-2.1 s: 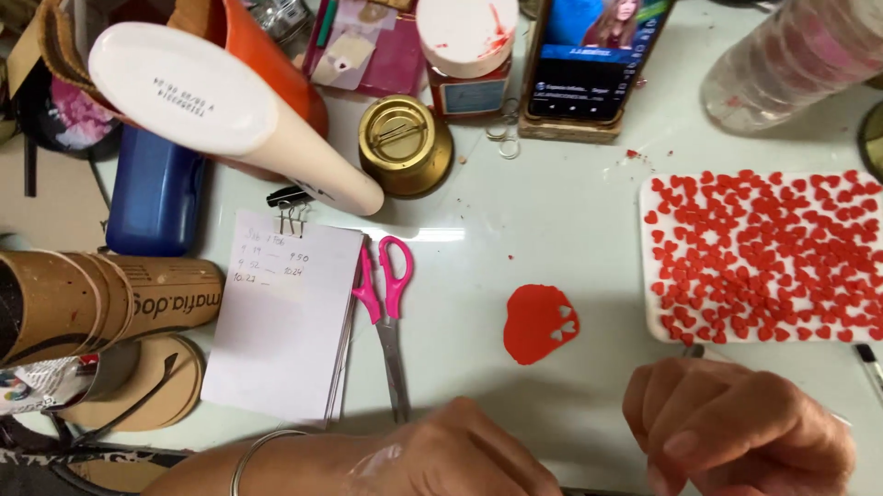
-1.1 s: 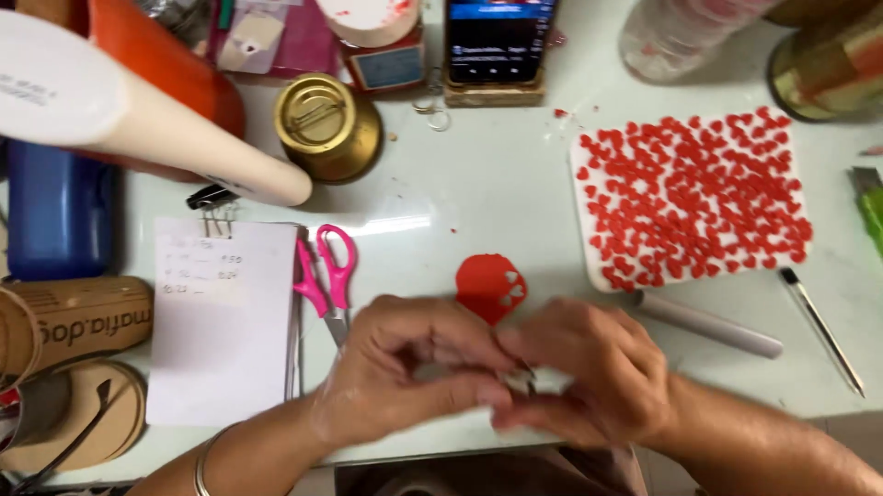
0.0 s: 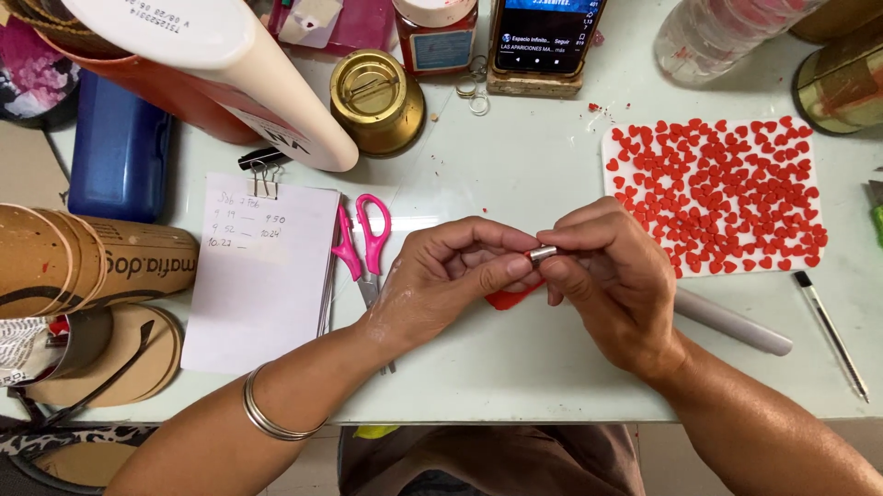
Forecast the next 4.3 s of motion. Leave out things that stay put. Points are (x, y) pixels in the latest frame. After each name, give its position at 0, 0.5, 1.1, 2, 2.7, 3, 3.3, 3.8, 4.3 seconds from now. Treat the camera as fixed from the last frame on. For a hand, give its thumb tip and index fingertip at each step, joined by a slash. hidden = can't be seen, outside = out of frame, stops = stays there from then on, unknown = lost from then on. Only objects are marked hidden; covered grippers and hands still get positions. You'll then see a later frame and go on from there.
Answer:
small metal heart cutter: (542, 254) (556, 231) (554, 233) hidden hidden hidden hidden hidden hidden
tiny red clay heart: hidden (526, 241) (525, 248) (525, 247) (522, 246) (521, 244) (583, 198) (630, 167) hidden
left hand: (521, 268)/(532, 249) (513, 247)/(526, 229) (515, 252)/(519, 222) (507, 248)/(516, 219) (511, 252)/(508, 229) (511, 249)/(503, 224) (510, 258)/(501, 237) (518, 256)/(510, 234) (513, 251)/(509, 231)
right hand: (557, 263)/(552, 243) (573, 227)/(554, 223) (571, 229)/(549, 220) (528, 251)/(530, 234) (521, 257)/(525, 239) (526, 248)/(535, 236) (588, 203)/(592, 191) (641, 163)/(638, 164) (661, 146)/(668, 140)

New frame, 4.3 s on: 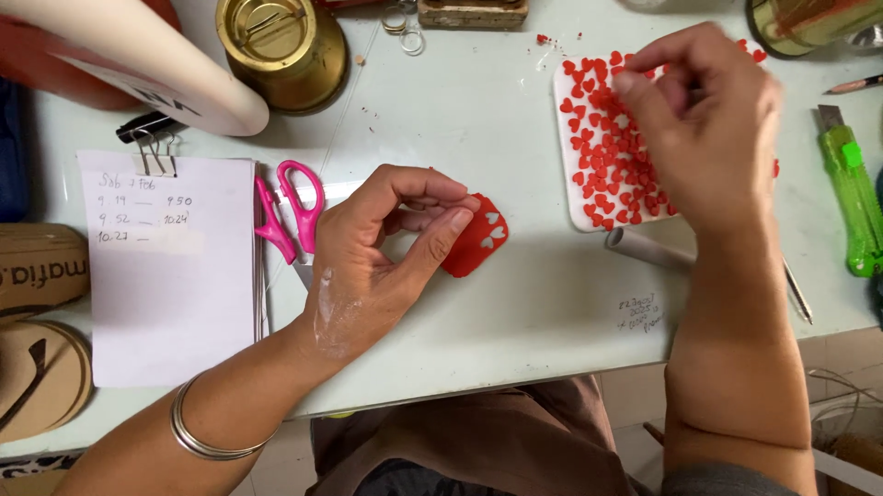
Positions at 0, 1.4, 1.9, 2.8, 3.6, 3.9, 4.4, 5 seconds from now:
small metal heart cutter: hidden (545, 174) (477, 208) (474, 205) (503, 188) (502, 211) (506, 218) hidden
left hand: (463, 219)/(456, 195) (427, 174)/(420, 156) (420, 176)/(418, 158) (419, 178)/(420, 163) (450, 219)/(457, 192) (483, 252)/(486, 211) (485, 256)/(492, 212) (476, 422)/(504, 398)
right hand: (619, 82)/(627, 73) (520, 195)/(542, 172) (485, 209)/(472, 191) (495, 194)/(488, 204) (510, 195)/(546, 159) (517, 224)/(550, 175) (524, 229)/(541, 186) (605, 259)/(605, 222)

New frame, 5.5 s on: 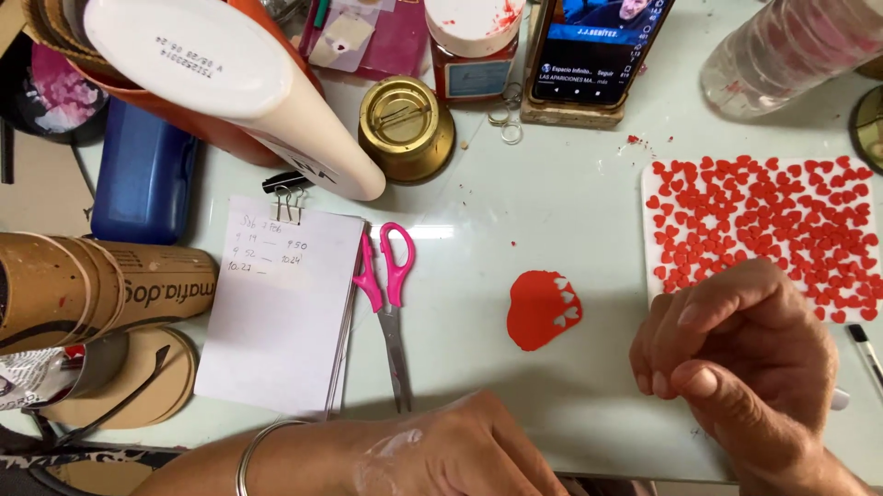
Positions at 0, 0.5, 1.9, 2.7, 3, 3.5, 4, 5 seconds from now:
right hand: (690, 374)/(694, 337) (675, 431)/(660, 380) (578, 327)/(595, 302) (564, 287)/(572, 269) (566, 286)/(571, 277) (571, 290)/(575, 283) (564, 286)/(573, 283) (552, 303)/(564, 282)

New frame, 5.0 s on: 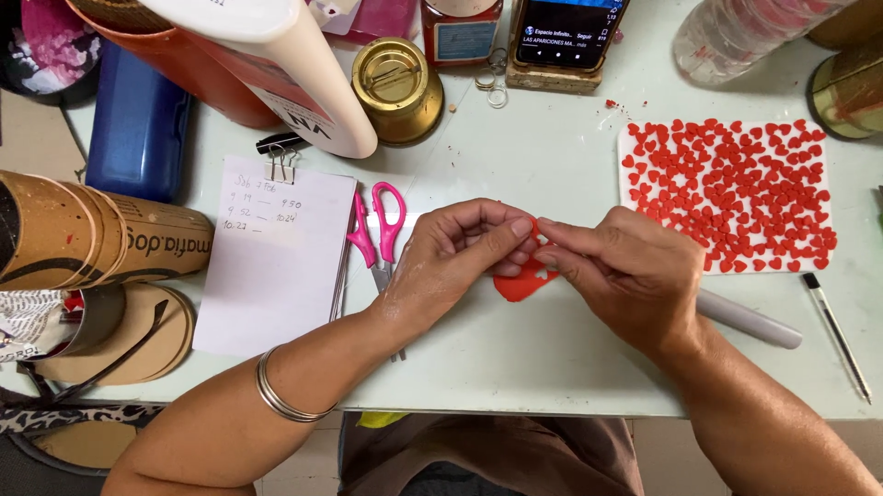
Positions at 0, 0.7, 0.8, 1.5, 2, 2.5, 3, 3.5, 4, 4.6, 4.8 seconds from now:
small metal heart cutter: hidden hidden hidden hidden (719, 173) (525, 268) (458, 283) (542, 281) (532, 283) (581, 239) (584, 236)
tiny red clay heart: (534, 226) (595, 207) (672, 156) (631, 209) hidden hidden hidden hidden hidden hidden hidden
left hand: (524, 228)/(534, 232) (528, 241)/(528, 235) (527, 239)/(527, 235) (534, 242)/(532, 238) (526, 226)/(525, 222) (498, 224)/(511, 214) (504, 228)/(515, 224) (488, 217)/(495, 205) (487, 220)/(494, 208) (543, 292)/(520, 197) (552, 291)/(540, 196)
right hand: (537, 249)/(548, 227) (612, 203)/(608, 198) (674, 166)/(676, 161) (642, 211)/(648, 215) (684, 183)/(690, 167) (519, 281)/(526, 269) (482, 290)/(474, 287) (548, 285)/(565, 254) (545, 287)/(552, 259) (583, 235)/(617, 214) (585, 231)/(617, 212)

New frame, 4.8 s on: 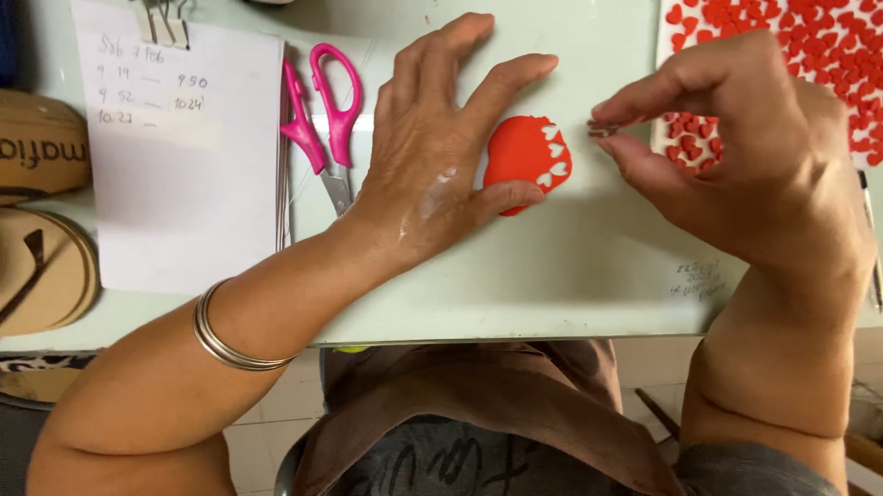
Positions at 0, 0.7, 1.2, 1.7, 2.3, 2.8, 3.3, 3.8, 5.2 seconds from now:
small metal heart cutter: (602, 128) (749, 34) outside (754, 205) (643, 163) (557, 131) (540, 198) hidden (553, 129)
gray rolling pin tube: hidden hidden (795, 233) (570, 214) (541, 189) (522, 220) (521, 278) (515, 282) (515, 271)
left hand: (550, 204)/(545, 68) (539, 162)/(570, 118) (731, 214)/(760, 209) (492, 236)/(535, 199) (533, 173)/(543, 86) (495, 254)/(523, 189) (444, 289)/(502, 263) (440, 294)/(494, 273) (548, 160)/(554, 124)
right hand: (602, 121)/(655, 89) (770, 49)/(765, 52) outside (765, 218)/(752, 205) (595, 61)/(590, 49) (563, 138)/(566, 78) (559, 193)/(555, 186) (587, 187)/(544, 201) (561, 151)/(581, 113)

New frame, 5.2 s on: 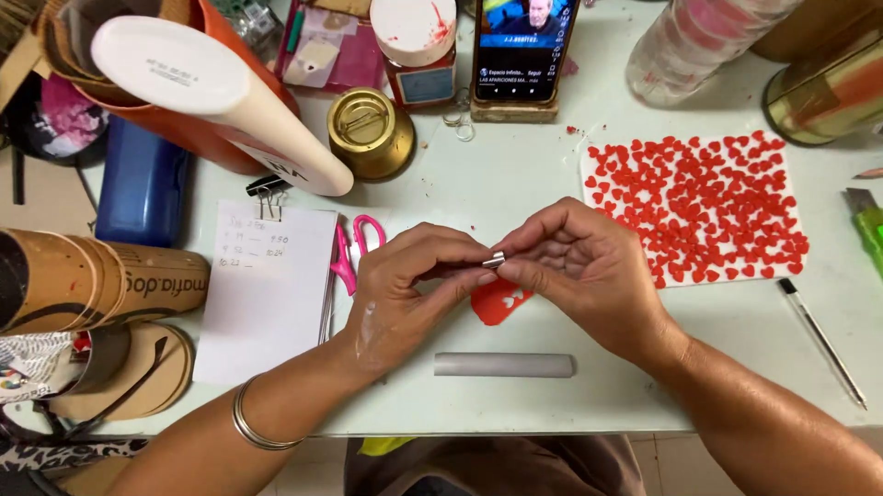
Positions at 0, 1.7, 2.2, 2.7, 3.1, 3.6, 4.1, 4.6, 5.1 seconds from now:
small metal heart cutter: (494, 259) hidden hidden (492, 298) (503, 260) (493, 261) (503, 248) (552, 268) hidden
left hand: (488, 278)/(489, 257) (388, 359)/(386, 390) (405, 373)/(433, 423) (477, 313)/(475, 292) (473, 275)/(478, 261) (471, 271)/(471, 242) (470, 266)/(467, 241) (468, 265)/(461, 241) (472, 271)/(468, 252)
right hand: (505, 271)/(515, 248) (521, 309)/(521, 296) (535, 338)/(504, 313) (508, 305)/(499, 277) (520, 266)/(505, 254) (509, 265)/(499, 252) (515, 253)/(511, 240) (492, 269)/(491, 247) (492, 266)/(486, 257)

